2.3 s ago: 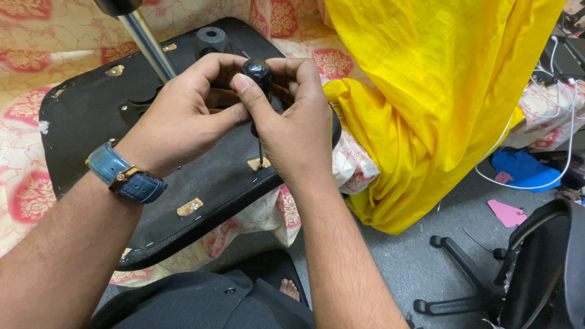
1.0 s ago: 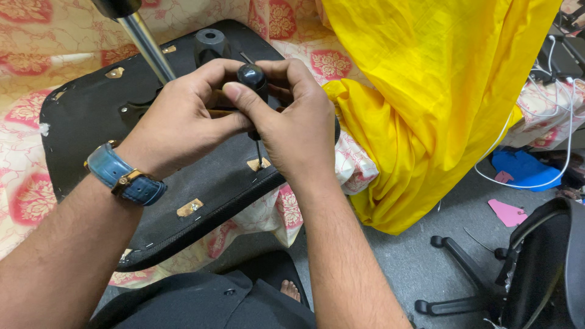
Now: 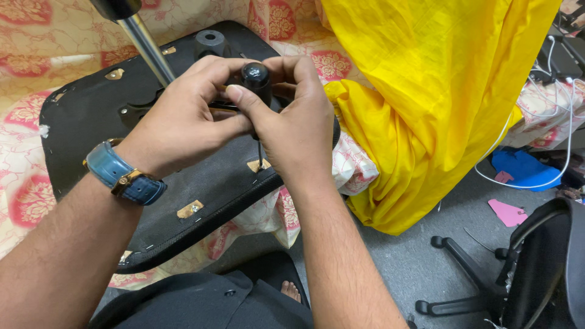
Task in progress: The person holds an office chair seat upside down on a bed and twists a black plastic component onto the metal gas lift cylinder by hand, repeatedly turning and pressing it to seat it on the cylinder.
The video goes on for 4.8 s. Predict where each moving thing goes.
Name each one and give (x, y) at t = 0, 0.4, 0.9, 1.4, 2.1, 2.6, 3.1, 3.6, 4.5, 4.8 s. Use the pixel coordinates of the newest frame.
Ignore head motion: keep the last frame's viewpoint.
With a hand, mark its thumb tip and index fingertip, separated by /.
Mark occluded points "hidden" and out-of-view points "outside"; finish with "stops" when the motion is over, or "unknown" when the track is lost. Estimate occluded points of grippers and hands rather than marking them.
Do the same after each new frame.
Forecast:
black-handled screwdriver: (258, 87) (250, 79) (250, 79) (253, 80) (248, 78) (254, 85) (247, 93) (252, 91) (255, 82) (257, 81)
left hand: (249, 115)/(258, 67) (245, 100)/(242, 67) (254, 105)/(258, 71) (245, 103)/(261, 65) (236, 95)/(227, 61) (244, 111)/(250, 70) (242, 113)/(247, 80) (245, 112)/(246, 78) (247, 107)/(251, 74) (249, 108)/(254, 74)
right hand: (234, 91)/(266, 74) (244, 87)/(253, 44) (238, 84)/(252, 62) (239, 88)/(252, 53) (239, 93)/(250, 56) (230, 83)/(245, 40) (217, 102)/(266, 93) (227, 95)/(252, 74) (247, 89)/(257, 62) (246, 89)/(257, 61)

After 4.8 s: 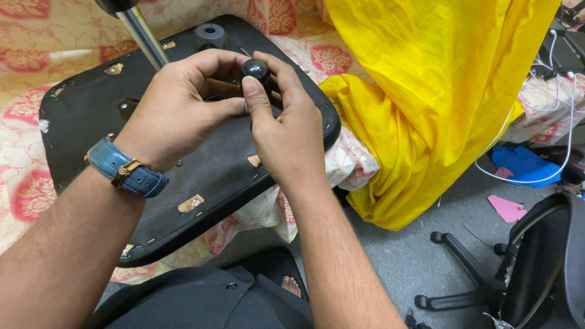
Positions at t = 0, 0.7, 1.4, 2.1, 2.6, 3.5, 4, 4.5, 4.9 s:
black-handled screwdriver: (258, 75) (257, 75) (254, 80) (255, 81) (256, 83) (255, 74) (251, 86) stops
right hand: (246, 82)/(258, 55) (243, 80)/(257, 54) (233, 79)/(248, 41) (234, 84)/(247, 52) (234, 87)/(249, 57) (243, 79)/(273, 39) (231, 83)/(263, 80) (227, 82)/(263, 76) (224, 85)/(247, 60)

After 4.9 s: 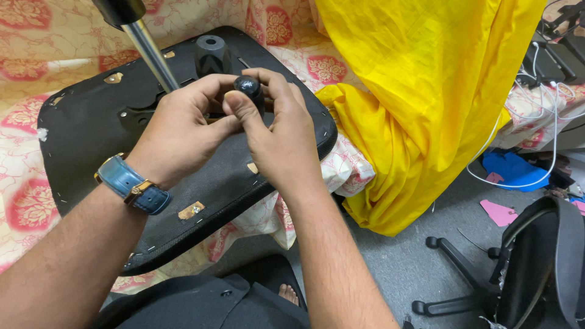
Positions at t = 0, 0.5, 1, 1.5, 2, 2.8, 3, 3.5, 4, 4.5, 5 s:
black-handled screwdriver: (250, 94) (248, 100) (252, 88) (241, 89) (242, 100) (247, 98) (250, 98) (241, 99) (238, 98) (240, 95) (243, 97)
left hand: (247, 115)/(250, 84) (239, 122)/(231, 84) (238, 112)/(245, 80) (244, 114)/(241, 85) (245, 122)/(253, 81) (246, 119)/(262, 88) (246, 112)/(249, 90) (236, 97)/(250, 66) (225, 89)/(215, 75) (228, 102)/(241, 68) (235, 99)/(243, 78)
right hand: (226, 94)/(248, 70) (222, 107)/(268, 87) (238, 93)/(252, 66) (231, 89)/(235, 56) (220, 106)/(258, 86) (218, 100)/(258, 87) (220, 95)/(255, 79) (249, 90)/(246, 56) (220, 129)/(241, 62) (243, 103)/(246, 58) (242, 119)/(251, 78)

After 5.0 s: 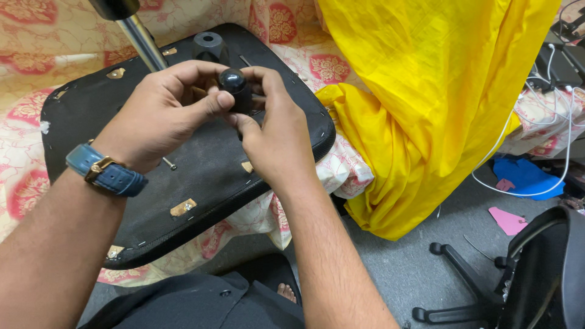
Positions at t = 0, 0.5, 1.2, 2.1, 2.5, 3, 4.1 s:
black-handled screwdriver: (238, 95) (238, 91) (229, 94) (224, 90) (232, 89) (234, 92) (236, 93)
left hand: (229, 97)/(238, 76) (237, 103)/(221, 90) (230, 103)/(212, 74) (236, 102)/(218, 73) (225, 99)/(225, 63) (225, 100)/(234, 64) (237, 107)/(237, 73)
right hand: (236, 118)/(246, 76) (234, 119)/(239, 76) (221, 124)/(227, 76) (239, 126)/(234, 76) (227, 116)/(234, 60) (233, 106)/(245, 73) (228, 120)/(240, 76)

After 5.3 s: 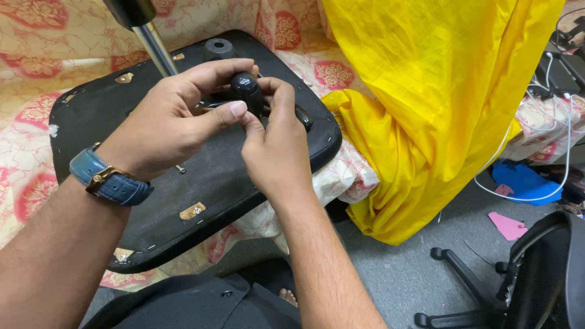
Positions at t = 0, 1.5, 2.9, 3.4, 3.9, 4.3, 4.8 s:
black-handled screwdriver: (250, 96) (241, 96) (245, 102) (244, 106) (232, 99) (243, 99) (250, 97)
left hand: (241, 111)/(252, 70) (233, 102)/(243, 67) (235, 113)/(243, 66) (239, 117)/(235, 78) (228, 104)/(220, 73) (237, 104)/(241, 73) (240, 108)/(246, 73)
right hand: (245, 111)/(259, 83) (243, 110)/(247, 78) (238, 114)/(254, 77) (235, 132)/(238, 90) (223, 130)/(231, 85) (235, 117)/(249, 85) (238, 109)/(256, 83)

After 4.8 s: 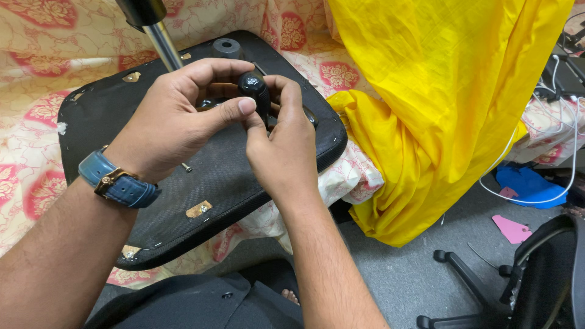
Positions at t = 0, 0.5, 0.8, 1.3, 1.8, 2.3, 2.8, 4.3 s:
black-handled screwdriver: (258, 96) (253, 93) (252, 97) (255, 98) (240, 98) (251, 88) (253, 96) (254, 89)
left hand: (248, 107)/(254, 72) (239, 100)/(249, 60) (239, 103)/(243, 70) (249, 115)/(242, 53) (250, 112)/(255, 61) (243, 98)/(248, 59) (251, 97)/(254, 69) (252, 101)/(261, 66)
right hand: (246, 108)/(264, 82) (249, 104)/(258, 67) (240, 123)/(258, 65) (249, 123)/(257, 75) (230, 127)/(258, 90) (248, 105)/(265, 77) (247, 118)/(255, 81) (251, 106)/(263, 77)

